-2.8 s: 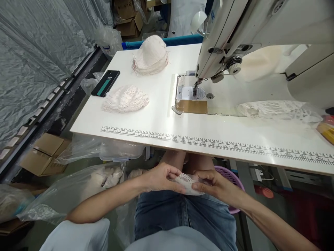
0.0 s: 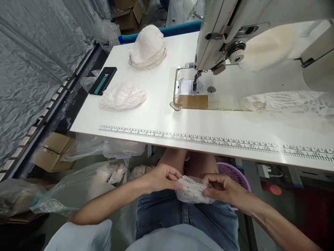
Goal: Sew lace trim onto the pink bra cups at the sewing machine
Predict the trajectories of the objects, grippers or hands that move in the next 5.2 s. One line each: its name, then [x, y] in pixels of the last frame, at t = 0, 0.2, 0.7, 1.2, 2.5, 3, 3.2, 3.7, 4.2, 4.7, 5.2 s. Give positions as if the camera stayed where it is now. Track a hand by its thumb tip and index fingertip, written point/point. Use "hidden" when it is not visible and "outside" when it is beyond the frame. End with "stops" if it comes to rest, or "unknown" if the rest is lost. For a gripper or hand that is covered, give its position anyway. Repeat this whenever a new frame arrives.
pale pink lace and mesh cup piece: [194, 190] [192, 190] [188, 190] [187, 190] [188, 190] [206, 207] [203, 210] [182, 188] [178, 181] [178, 176] [185, 106]
left hand: [189, 191]/[186, 185] [187, 192]/[186, 184] [188, 198]/[187, 189] [186, 187]/[180, 184] [193, 189]/[184, 184] [200, 197]/[187, 188] [210, 207]/[200, 195] [205, 207]/[198, 199] [187, 187]/[183, 177] [191, 182]/[186, 170] [189, 88]/[193, 87]
right hand: [203, 193]/[207, 195] [201, 190]/[206, 193] [193, 196]/[199, 196] [202, 205]/[199, 204] [203, 207]/[199, 204] [226, 218]/[214, 216] [210, 191]/[197, 178] [194, 167]/[180, 160] [192, 178]/[192, 176] [197, 170]/[193, 174] [216, 96]/[206, 106]

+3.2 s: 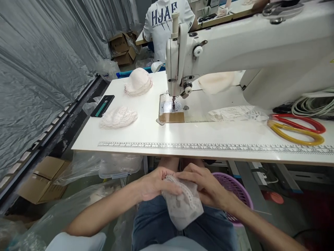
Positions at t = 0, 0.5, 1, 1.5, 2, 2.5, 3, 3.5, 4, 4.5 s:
pale pink lace and mesh cup piece: [183, 202] [168, 187] [163, 181] [162, 175] [166, 122] [168, 124] [172, 121] [168, 114] [168, 112] [164, 103]
left hand: [184, 195]/[180, 190] [180, 194]/[178, 192] [169, 183]/[168, 177] [170, 177]/[168, 171] [169, 109]/[171, 108] [172, 110]/[174, 110] [172, 111]/[175, 115] [169, 103]/[171, 108] [168, 103]/[174, 108] [170, 114]/[173, 117]
right hand: [190, 188]/[178, 177] [179, 171]/[167, 165] [174, 177]/[173, 175] [176, 169]/[173, 172] [184, 113]/[180, 121] [183, 115]/[179, 122] [182, 113]/[177, 119] [183, 109]/[176, 108] [181, 109]/[176, 108] [181, 111]/[177, 112]

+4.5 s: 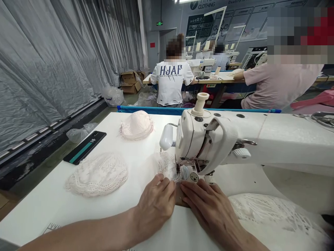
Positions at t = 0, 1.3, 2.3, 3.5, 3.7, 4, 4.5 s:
pale pink lace and mesh cup piece: [164, 167] [162, 213] hidden outside outside outside outside
left hand: [171, 190]/[174, 193] [182, 242]/[184, 245] unknown
right hand: [189, 193]/[181, 188] [182, 205]/[183, 186] unknown

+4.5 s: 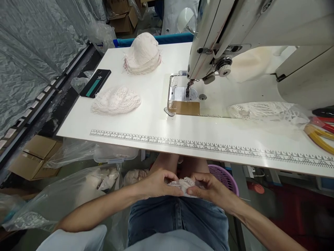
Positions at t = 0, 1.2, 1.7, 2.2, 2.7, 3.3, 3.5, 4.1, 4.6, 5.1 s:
pale pink lace and mesh cup piece: [185, 186] [181, 185] [179, 184] [180, 185] [182, 186] [182, 185] [184, 186] [182, 185] [183, 184] [191, 188]
left hand: [185, 194]/[181, 190] [184, 187]/[181, 186] [187, 186]/[181, 185] [187, 187]/[182, 186] [188, 189]/[184, 187] [181, 183]/[174, 185] [182, 184]/[172, 184] [182, 179]/[172, 179] [182, 175]/[171, 174] [192, 181]/[180, 180]
right hand: [186, 191]/[193, 193] [186, 185]/[184, 181] [187, 185]/[186, 188] [186, 184]/[189, 187] [185, 184]/[189, 187] [187, 191]/[191, 192] [190, 193]/[195, 193] [194, 196]/[194, 196] [196, 194]/[194, 196] [203, 200]/[200, 200]

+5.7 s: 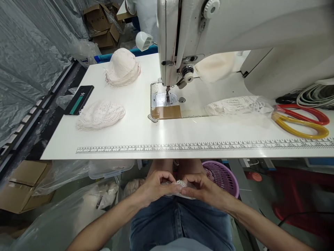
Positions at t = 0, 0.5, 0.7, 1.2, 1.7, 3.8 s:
pale pink lace and mesh cup piece: [182, 188] [180, 185] [180, 183] [155, 164] [154, 122] [160, 109]
left hand: [183, 187]/[177, 190] [181, 188]/[178, 184] [181, 184]/[177, 183] [160, 131]/[158, 136] [168, 104]/[167, 107] [160, 101]/[167, 99]
right hand: [180, 192]/[186, 194] [180, 185]/[188, 192] [179, 183]/[187, 190] [164, 150]/[180, 158] [182, 107]/[169, 111] [171, 115]/[165, 109]

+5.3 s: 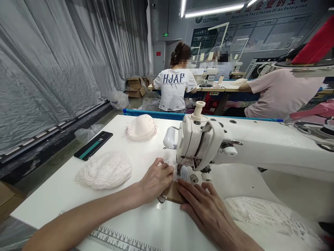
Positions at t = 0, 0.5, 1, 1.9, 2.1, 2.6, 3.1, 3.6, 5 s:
pale pink lace and mesh cup piece: [167, 171] [156, 187] [151, 234] outside outside outside [152, 204] [159, 192] [153, 179]
left hand: [171, 176]/[172, 181] [139, 181]/[151, 184] outside outside outside outside [170, 185]/[161, 177] [169, 163]/[170, 171] [177, 183]/[181, 181]
right hand: [183, 199]/[176, 187] [184, 198]/[177, 188] outside outside outside outside [191, 197]/[175, 196] [186, 192]/[175, 191] [194, 200]/[182, 201]

